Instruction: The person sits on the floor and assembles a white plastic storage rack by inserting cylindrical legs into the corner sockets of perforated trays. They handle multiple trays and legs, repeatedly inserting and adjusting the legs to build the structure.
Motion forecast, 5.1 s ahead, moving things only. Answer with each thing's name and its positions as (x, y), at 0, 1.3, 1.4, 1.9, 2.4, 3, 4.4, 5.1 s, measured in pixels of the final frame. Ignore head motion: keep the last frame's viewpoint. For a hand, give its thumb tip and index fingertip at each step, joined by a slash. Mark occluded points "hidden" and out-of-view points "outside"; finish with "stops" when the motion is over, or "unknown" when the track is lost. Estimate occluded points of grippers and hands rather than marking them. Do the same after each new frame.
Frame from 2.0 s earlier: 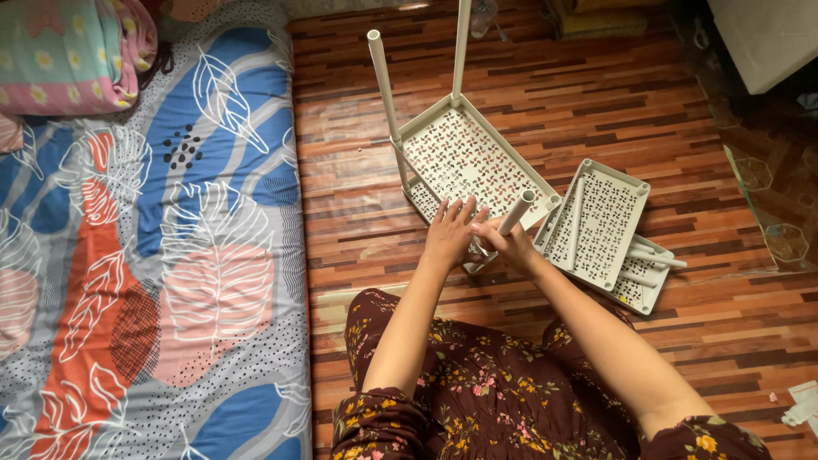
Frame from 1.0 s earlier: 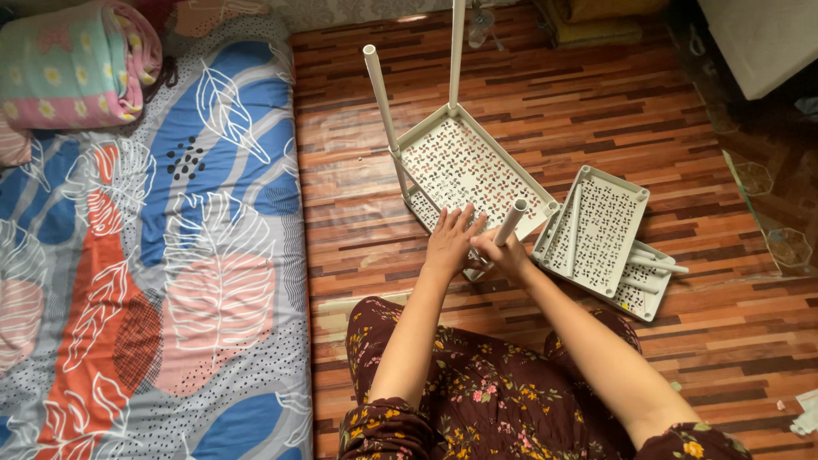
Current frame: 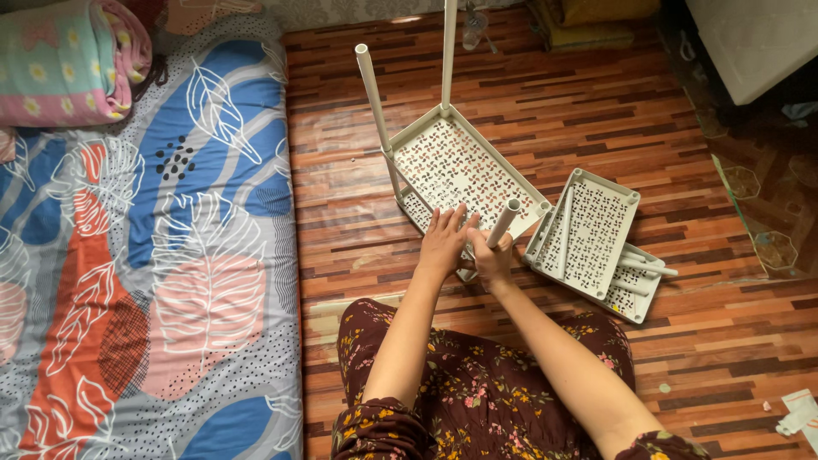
left hand: (467, 262)/(475, 215) (472, 261)/(481, 210) (472, 260)/(481, 210) (466, 239)/(480, 208) (472, 258)/(480, 209) (468, 252)/(479, 210) (475, 262)/(481, 209) (477, 267)/(482, 210)
right hand: (473, 231)/(476, 255) (475, 231)/(484, 253) (473, 234)/(484, 253) (476, 229)/(478, 242) (478, 225)/(480, 249) (479, 228)/(480, 247) (491, 208)/(490, 240) (478, 222)/(493, 240)

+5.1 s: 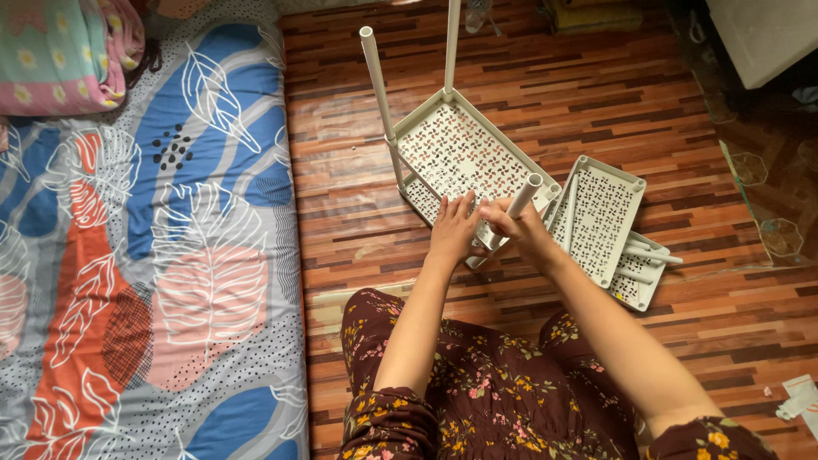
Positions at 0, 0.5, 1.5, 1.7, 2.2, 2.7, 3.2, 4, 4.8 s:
white plastic tube leg: (514, 211) (521, 221) (519, 217) (518, 214) (517, 209) (517, 211) (516, 205) (523, 228) (500, 201)
right hand: (484, 211)/(499, 229) (504, 200)/(505, 231) (499, 199)/(505, 231) (493, 205)/(510, 232) (487, 213)/(489, 228) (489, 213)/(492, 236) (487, 218)/(494, 233) (500, 218)/(499, 238) (474, 213)/(491, 231)

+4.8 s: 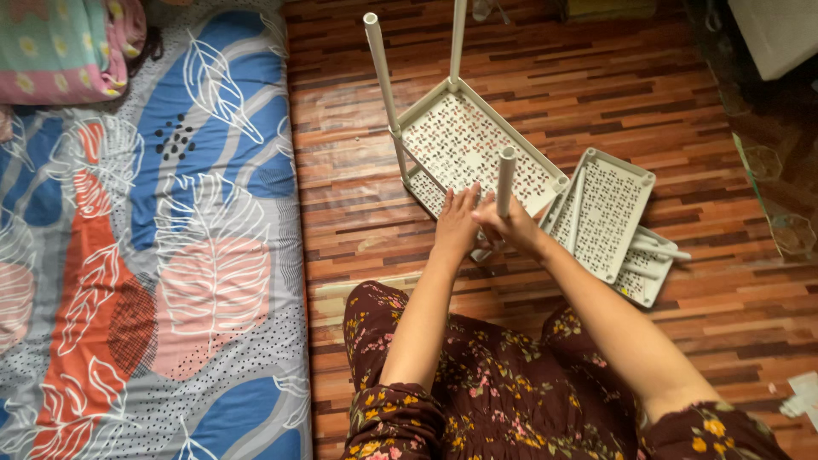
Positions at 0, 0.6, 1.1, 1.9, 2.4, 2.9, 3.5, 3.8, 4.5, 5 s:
white perforated tray rack: (476, 158) (473, 157) (472, 159) (468, 158) (472, 159) (468, 173) (465, 178) (472, 173) (492, 167) (492, 166)
white plastic tube leg: (504, 194) (582, 175) (581, 223) (587, 230) stops
white plastic tube leg: (383, 73) (383, 73) (383, 73) (383, 73) (383, 73) (383, 73) (383, 73) (383, 73) (459, 214) (459, 215)
left hand: (485, 245)/(492, 190) (483, 245)/(489, 189) (481, 250)/(486, 193) (484, 248)/(486, 190) (485, 244)/(489, 192) (432, 219)/(415, 204) (409, 226)/(384, 204) (431, 236)/(402, 217) (450, 238)/(444, 200) (451, 239)/(445, 197)
right hand: (478, 207)/(495, 225) (544, 181)/(559, 205) (566, 240)/(571, 231) (573, 237)/(577, 217) (503, 223)/(505, 217) (529, 211)/(528, 202) (546, 190)/(545, 187) (541, 193)/(556, 166) (441, 224)/(442, 228) (438, 207)/(444, 234)

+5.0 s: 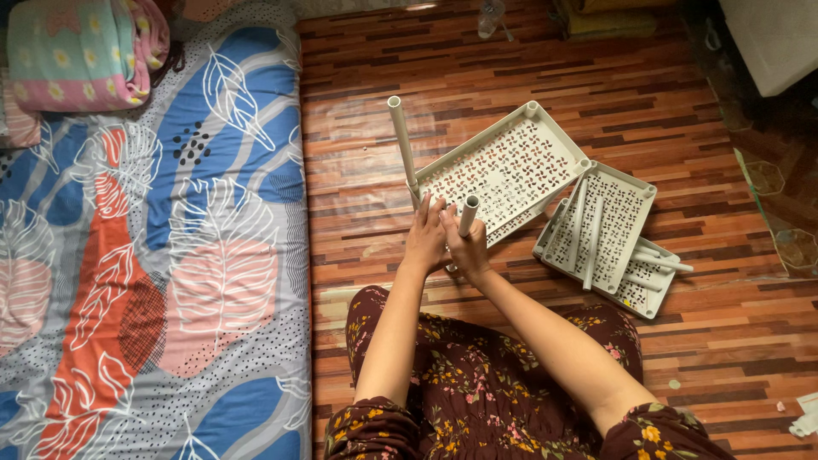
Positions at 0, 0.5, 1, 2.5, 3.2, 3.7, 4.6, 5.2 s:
white plastic tube leg: (465, 222) (467, 217) (473, 216) (468, 216) (470, 206) (468, 212) (475, 204) (489, 188)
left hand: (457, 246)/(453, 204) (456, 248)/(452, 202) (454, 237)/(453, 201) (453, 226)/(452, 198) (461, 243)/(455, 199) (455, 226)/(451, 197) (459, 253)/(451, 210) (467, 250)/(447, 215)
right hand: (445, 214)/(450, 241) (443, 223)/(449, 234) (453, 207)/(454, 235) (453, 208)/(449, 233) (444, 221)/(455, 237) (448, 217)/(448, 234) (450, 231)/(460, 245) (460, 213)/(469, 232)

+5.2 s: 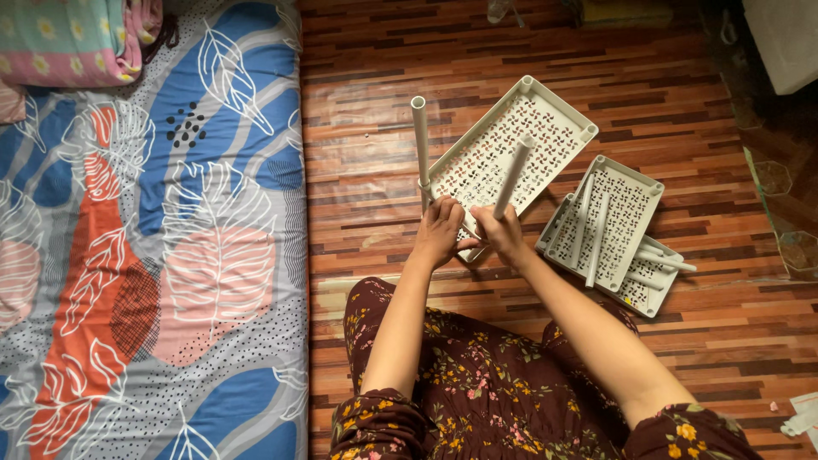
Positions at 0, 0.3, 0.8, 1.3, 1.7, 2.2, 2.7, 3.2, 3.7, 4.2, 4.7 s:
white perforated tray rack: (507, 158) (510, 156) (503, 157) (499, 153) (496, 151) (499, 152) (506, 154) (490, 149) (493, 155) stops
white plastic tube leg: (509, 184) (516, 166) (583, 178) (598, 220) (586, 221) stops
white plastic tube leg: (422, 142) (422, 142) (422, 142) (422, 142) (422, 142) (422, 142) (422, 142) (422, 142) (481, 210) (486, 203) (482, 199)
left hand: (477, 246)/(458, 210) (478, 245)/(459, 208) (485, 242)/(460, 212) (488, 241)/(462, 217) (490, 240)/(461, 217) (492, 240)/(468, 218) (429, 209)/(427, 179) (447, 224)/(447, 212) (470, 237)/(463, 208) (468, 242)/(470, 186) (467, 243)/(473, 197)
right hand: (474, 209)/(482, 228) (480, 203)/(488, 218) (534, 195)/(541, 217) (586, 254)/(589, 239) (590, 258)/(592, 240) (530, 222)/(535, 207) (508, 229)/(525, 201) (532, 212)/(546, 182) (460, 214)/(458, 209) (459, 196)/(465, 223) (454, 208)/(454, 224)

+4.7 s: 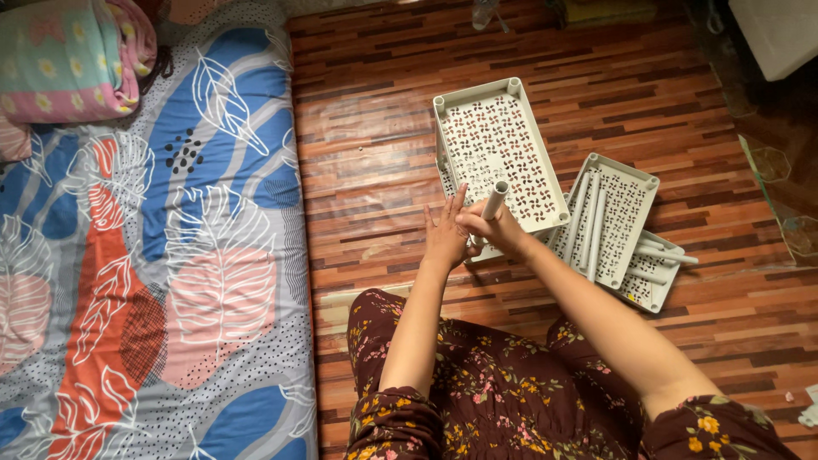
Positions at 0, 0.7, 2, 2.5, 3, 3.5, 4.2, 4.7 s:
left hand: (473, 250)/(477, 205) (469, 233)/(472, 203) (474, 242)/(472, 210) (477, 257)/(472, 199) (471, 243)/(474, 199) (474, 252)/(471, 209) (470, 241)/(476, 197) (474, 252)/(479, 212)
right hand: (460, 217)/(461, 233) (471, 194)/(477, 226) (474, 189)/(477, 223) (462, 213)/(473, 233) (466, 208)/(484, 198) (462, 189)/(470, 220) (467, 207)/(471, 233) (459, 224)/(472, 237)

